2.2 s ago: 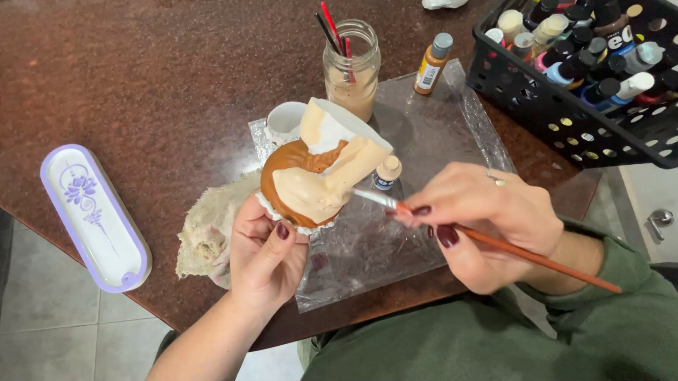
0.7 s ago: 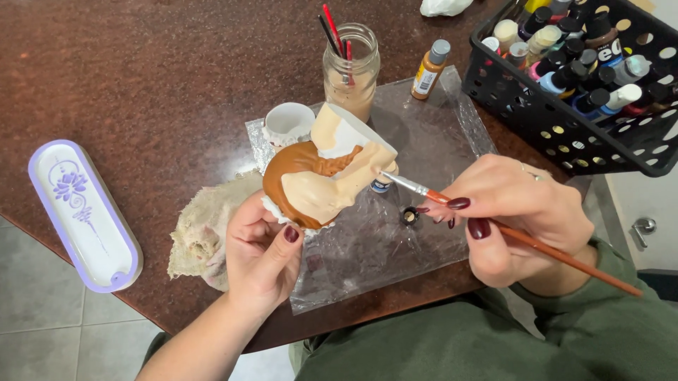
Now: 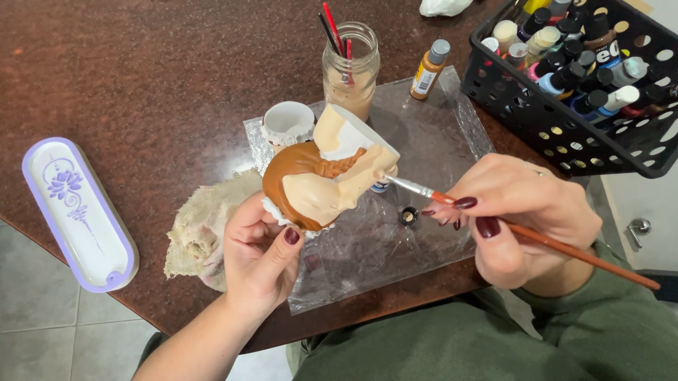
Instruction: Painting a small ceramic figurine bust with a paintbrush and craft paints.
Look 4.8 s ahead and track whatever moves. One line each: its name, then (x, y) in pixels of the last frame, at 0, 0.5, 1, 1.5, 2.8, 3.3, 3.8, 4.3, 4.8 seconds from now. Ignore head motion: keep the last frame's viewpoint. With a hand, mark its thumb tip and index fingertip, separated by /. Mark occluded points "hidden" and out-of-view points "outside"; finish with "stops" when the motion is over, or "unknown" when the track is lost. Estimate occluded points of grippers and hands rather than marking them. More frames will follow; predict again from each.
orange-handled paintbrush: (519, 230) (511, 240) (516, 235) (513, 239) (553, 119) (532, 239) (524, 244) (549, 167) (527, 256)
right hand: (487, 212)/(476, 202) (477, 223)/(471, 213) (481, 221)/(476, 210) (477, 225)/(472, 212) (535, 132)/(505, 137) (462, 219)/(478, 200) (456, 234)/(470, 220) (520, 179)/(512, 154) (450, 234)/(468, 222)

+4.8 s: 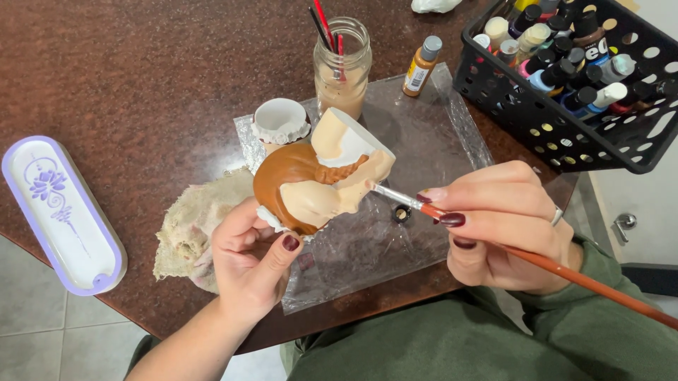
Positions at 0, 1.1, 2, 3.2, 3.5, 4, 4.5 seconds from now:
ceramic girl bust with brown braid: (321, 175) (320, 173) (321, 175) (321, 176) (319, 174) (330, 187) (326, 182)
orange-handled paintbrush: (524, 255) (538, 227) (447, 289) (454, 284) (456, 284) (515, 278) (536, 143)
right hand: (447, 233)/(466, 221) (480, 219)/(495, 206) (395, 222)/(380, 200) (397, 222)/(378, 203) (398, 228)/(383, 206) (440, 214)/(434, 191) (400, 200)/(447, 163)

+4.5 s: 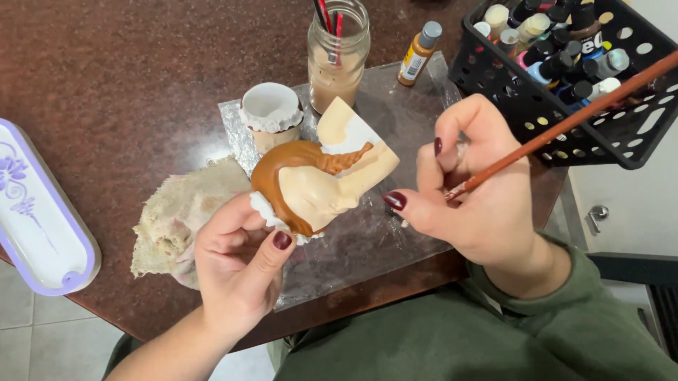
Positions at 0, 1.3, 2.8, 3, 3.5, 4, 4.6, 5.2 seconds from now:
ceramic girl bust with brown braid: (321, 174) (322, 174) (326, 186) (327, 188) (329, 189) (327, 183) (313, 210) (308, 219)
orange-handled paintbrush: (542, 140) (531, 149) (460, 280) (466, 280) (456, 282) (529, 269) (474, 332) outside
left hand: (284, 238)/(280, 192) (286, 239)/(282, 194) (293, 263)/(285, 209) (296, 265)/(287, 214) (301, 264)/(294, 216) (271, 236)/(281, 189) (244, 226)/(266, 201) (256, 222)/(270, 201)
right hand: (399, 194)/(449, 158) (400, 201)/(450, 153) (407, 200)/(395, 204) (398, 208)/(397, 205) (403, 197)/(402, 198) (435, 232)/(442, 210) (479, 160)/(443, 155) outside

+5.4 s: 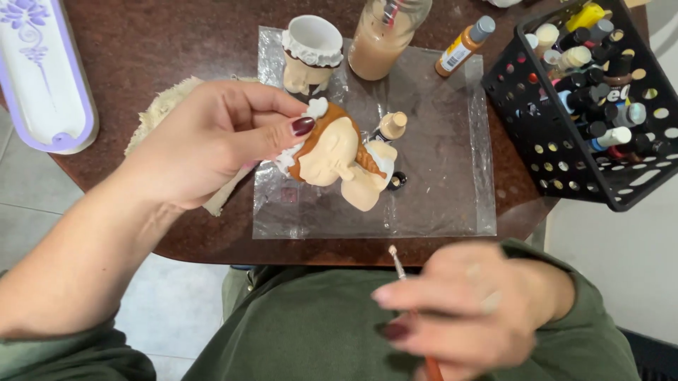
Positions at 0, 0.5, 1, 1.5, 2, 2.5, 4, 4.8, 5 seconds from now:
ceramic girl bust with brown braid: (336, 152) (368, 127) (460, 47) (505, 51) (500, 57) (499, 60) (470, 74) (480, 74) (478, 75)
orange-handled paintbrush: (423, 339) (397, 312) stops
left hand: (297, 131)/(312, 124) (365, 75)/(364, 70) (340, 142)/(320, 109) (349, 163)/(424, 140) (348, 140)/(432, 132) (355, 143)/(426, 136) (357, 167)/(376, 108) (375, 157)/(383, 114) (375, 150)/(383, 117)
right hand: (429, 372)/(409, 317) (389, 193)/(388, 39) (398, 131)/outside (399, 136)/outside (401, 154)/outside (400, 157)/outside (422, 130)/(539, 34) (421, 139)/(554, 22) (417, 141)/(553, 26)

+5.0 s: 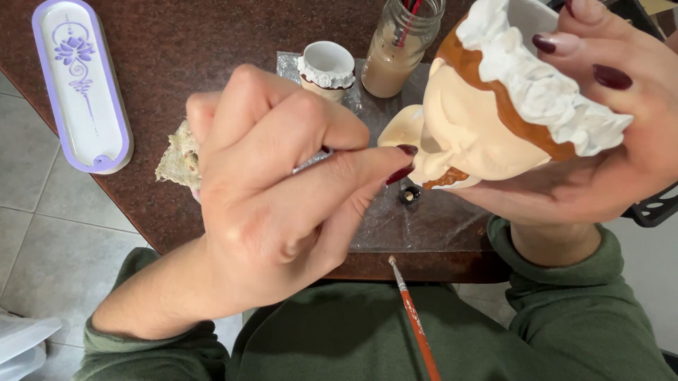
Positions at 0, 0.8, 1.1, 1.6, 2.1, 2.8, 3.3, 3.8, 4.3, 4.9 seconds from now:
ceramic girl bust with brown braid: (490, 106) (487, 105) (487, 105) (494, 84) (498, 95) (506, 90) (506, 88) (508, 83) (509, 77) (469, 81)
left hand: (390, 183)/(395, 154) (387, 175)/(384, 157) (390, 176)/(388, 153) (339, 191)/(380, 179) (360, 184)/(388, 167) (351, 183)/(383, 168) (351, 176)/(380, 170) (339, 195)/(366, 181) (286, 166)/(247, 141) (217, 152)/(210, 152)
right hand: (433, 169)/(562, 59) (428, 170)/(559, 63) (428, 166)/(555, 62) (439, 150)/(571, 13) (454, 118)/(549, 12) (474, 119)/(525, 66) (495, 133)/(549, 83) (504, 140)/(557, 93) (489, 137)/(537, 92) (438, 142)/(521, 43)

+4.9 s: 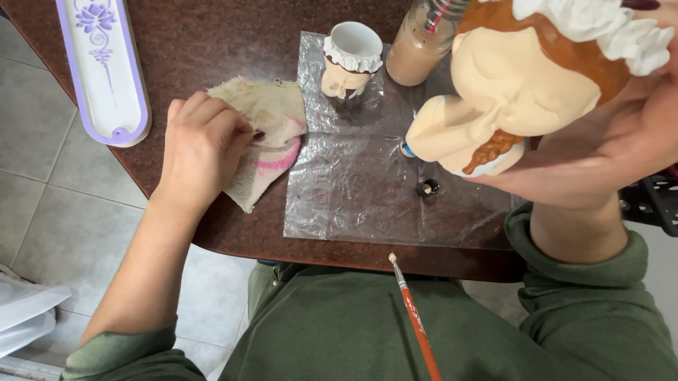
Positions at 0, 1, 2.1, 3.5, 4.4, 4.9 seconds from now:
ceramic girl bust with brown braid: (527, 83) (401, 191) (369, 188) (367, 192) (375, 191) (378, 193)
orange-handled paintbrush: (424, 343) (424, 343) (587, 125) (554, 257) (544, 293) (545, 292)
left hand: (246, 136)/(240, 135) (390, 177)/(362, 181) (322, 211)/(345, 191) (362, 233)/(365, 215) (369, 233)/(367, 209) (372, 236)/(371, 215)
right hand: (483, 142)/(591, 47) (396, 195)/(391, 143) (545, 139)/(539, 134) (500, 218)/(500, 203) (450, 231)/(460, 215) (466, 227)/(472, 212)

